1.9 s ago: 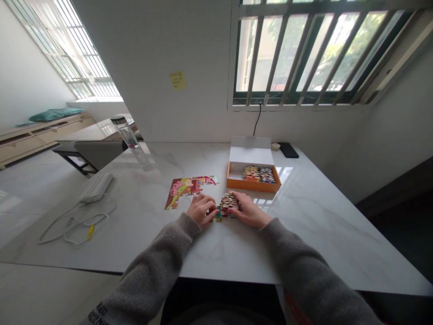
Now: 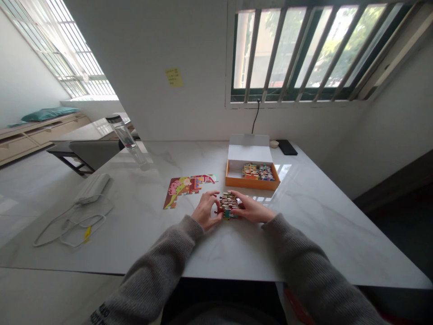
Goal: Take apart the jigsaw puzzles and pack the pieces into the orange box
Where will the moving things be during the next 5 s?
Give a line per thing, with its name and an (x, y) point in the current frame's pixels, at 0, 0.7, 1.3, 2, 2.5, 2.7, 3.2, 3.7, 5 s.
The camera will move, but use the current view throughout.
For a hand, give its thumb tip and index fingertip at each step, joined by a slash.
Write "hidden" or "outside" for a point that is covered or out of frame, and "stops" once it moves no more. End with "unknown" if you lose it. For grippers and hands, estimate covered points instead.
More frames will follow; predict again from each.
yellow and brown corner jigsaw piece: (170, 202) (170, 202) (170, 202) (172, 201) (174, 200) (178, 196) (216, 215) (218, 214) hidden
left hand: (220, 213)/(220, 207) (227, 216)/(225, 188) (206, 207)/(208, 190) (174, 199)/(178, 194) (177, 200)/(179, 195) (184, 196)/(185, 192) (223, 212)/(220, 213) (216, 214)/(214, 209) (225, 219)/(220, 196)
right hand: (232, 212)/(227, 192) (230, 214)/(226, 189) (227, 209)/(226, 190) (227, 209)/(226, 191) (227, 208)/(226, 191) (227, 209)/(226, 191) (228, 209)/(226, 191) (228, 208)/(226, 191) (225, 203)/(225, 194)

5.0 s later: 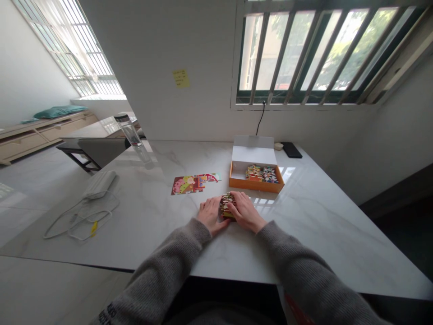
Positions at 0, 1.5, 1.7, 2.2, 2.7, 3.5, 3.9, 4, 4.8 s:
pink and red jigsaw piece: (176, 190) hidden (181, 187) (182, 187) (226, 204) (224, 203) (220, 205) (220, 208) hidden
left hand: (228, 219)/(223, 197) (183, 191)/(185, 189) (180, 188)/(186, 187) (183, 189)/(185, 188) (222, 209)/(224, 210) (224, 210)/(223, 200) (223, 208)/(220, 200) (224, 211)/(221, 208) (225, 216)/(223, 192)
right hand: (229, 203)/(229, 195) (228, 212)/(228, 194) (228, 212)/(228, 195) (228, 212)/(228, 194) (228, 213)/(228, 194) (228, 212)/(228, 194) (228, 213)/(228, 194) (229, 213)/(228, 194) (232, 205)/(229, 195)

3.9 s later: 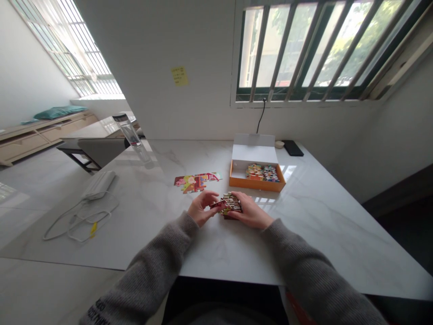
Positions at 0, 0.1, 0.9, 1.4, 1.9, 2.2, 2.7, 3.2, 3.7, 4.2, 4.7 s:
red patterned jigsaw piece: (200, 187) (200, 187) (200, 187) (200, 187) hidden hidden hidden (212, 190) (221, 202) (220, 203) (230, 214)
left hand: (223, 208)/(220, 199) (224, 211)/(221, 208) (225, 216)/(223, 192) (230, 219)/(227, 189) (212, 195)/(209, 177) (201, 191)/(201, 183) (201, 182)/(200, 182) (212, 192)/(211, 193) (213, 213)/(220, 206) (221, 206)/(220, 195) (227, 213)/(223, 214)
right hand: (228, 212)/(228, 193) (229, 212)/(229, 194) (232, 204)/(229, 195) (229, 203)/(227, 194) (226, 212)/(227, 191) (227, 212)/(227, 191) (226, 212)/(227, 191) (227, 212)/(227, 191) (227, 212)/(227, 192) (229, 211)/(229, 189) (233, 206)/(233, 186)

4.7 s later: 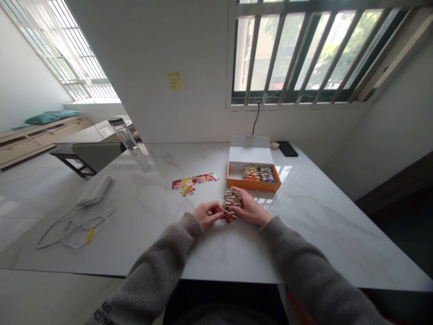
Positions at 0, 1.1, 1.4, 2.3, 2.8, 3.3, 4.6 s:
multicolored edge jigsaw piece: (187, 181) (187, 181) (186, 180) (185, 178) (210, 188) (219, 200) (228, 213)
left hand: (225, 214)/(221, 215) (234, 216)/(230, 190) (198, 191)/(199, 180) (187, 179)/(187, 179) (209, 187)/(209, 189) (219, 201)/(215, 198) (228, 217)/(231, 211)

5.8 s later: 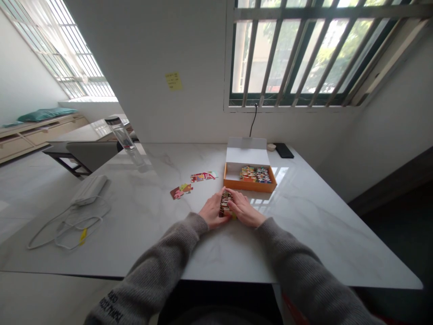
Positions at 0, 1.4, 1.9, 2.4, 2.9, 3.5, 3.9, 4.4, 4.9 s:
red and cream edge jigsaw piece: (196, 178) (196, 178) (207, 186) (219, 219) (223, 218) (219, 215) hidden hidden hidden
dark red corner jigsaw piece: (175, 193) (175, 193) (175, 193) (175, 193) (175, 193) (175, 193) (175, 192) (175, 197) (225, 222)
left hand: (229, 216)/(226, 187) (195, 183)/(199, 177) (206, 186)/(203, 185) (220, 223)/(215, 222) (223, 219)/(216, 220) (226, 218)/(216, 219) (180, 192)/(178, 187) (179, 191)/(177, 189) (224, 223)/(223, 222)
right hand: (228, 201)/(225, 190) (225, 213)/(225, 190) stops

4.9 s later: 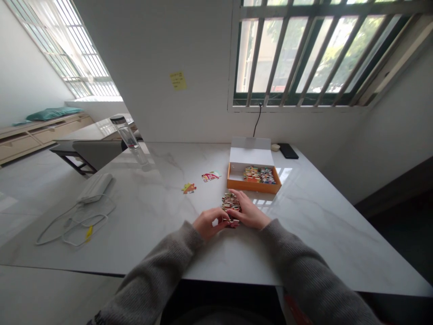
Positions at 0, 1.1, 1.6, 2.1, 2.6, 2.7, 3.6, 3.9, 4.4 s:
yellow and orange jigsaw piece: (189, 189) (189, 189) (188, 187) (195, 193) (233, 223) (229, 220) hidden hidden hidden
left hand: (228, 223)/(227, 222) (226, 219)/(226, 192) (187, 192)/(188, 181) (196, 194)/(196, 186) (232, 229)/(222, 227) (229, 226)/(220, 224) (215, 209)/(216, 204) (207, 185)/(209, 176) (207, 187)/(213, 182)

